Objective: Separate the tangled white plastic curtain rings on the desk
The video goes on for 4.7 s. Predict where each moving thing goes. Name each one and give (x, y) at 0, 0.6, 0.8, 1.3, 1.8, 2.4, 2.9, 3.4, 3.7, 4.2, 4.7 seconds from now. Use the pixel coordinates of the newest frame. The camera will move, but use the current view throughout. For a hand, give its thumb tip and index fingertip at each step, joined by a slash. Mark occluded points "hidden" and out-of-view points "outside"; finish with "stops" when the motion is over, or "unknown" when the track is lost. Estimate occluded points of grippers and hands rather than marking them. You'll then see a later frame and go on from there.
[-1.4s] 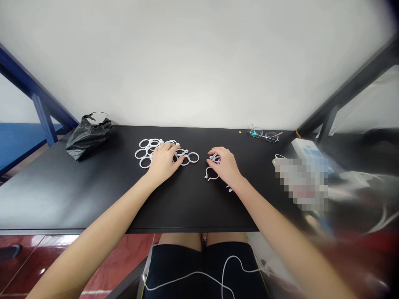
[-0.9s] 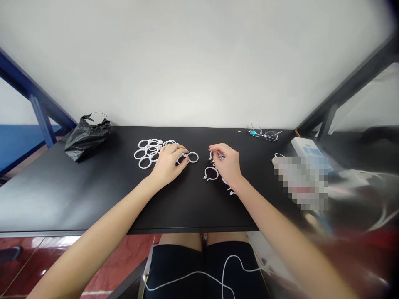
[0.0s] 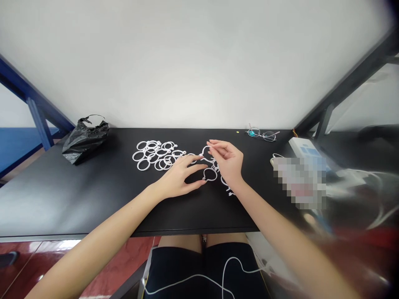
white plastic curtain ring: (208, 153) (199, 162) (199, 161) (197, 160) (193, 163) (193, 166) (191, 169) (190, 168) (190, 168) (183, 165) (176, 163)
left hand: (203, 181)/(208, 168) (199, 171)/(200, 171) (198, 169)/(198, 172) (199, 169)/(194, 158) (198, 167)/(199, 156) (194, 172)/(195, 168) (196, 172)/(196, 171) (197, 168)/(192, 173) (196, 166)/(191, 170) (186, 160)/(186, 163) (179, 165)/(184, 165)
right hand: (210, 148)/(212, 149) (200, 156)/(200, 157) (199, 157)/(199, 155) (197, 160)/(195, 154) (197, 160)/(195, 159) (193, 169)/(192, 165) (193, 170)/(194, 170) (194, 167)/(196, 169) (195, 164)/(197, 166) (210, 157)/(210, 156) (210, 158)/(208, 156)

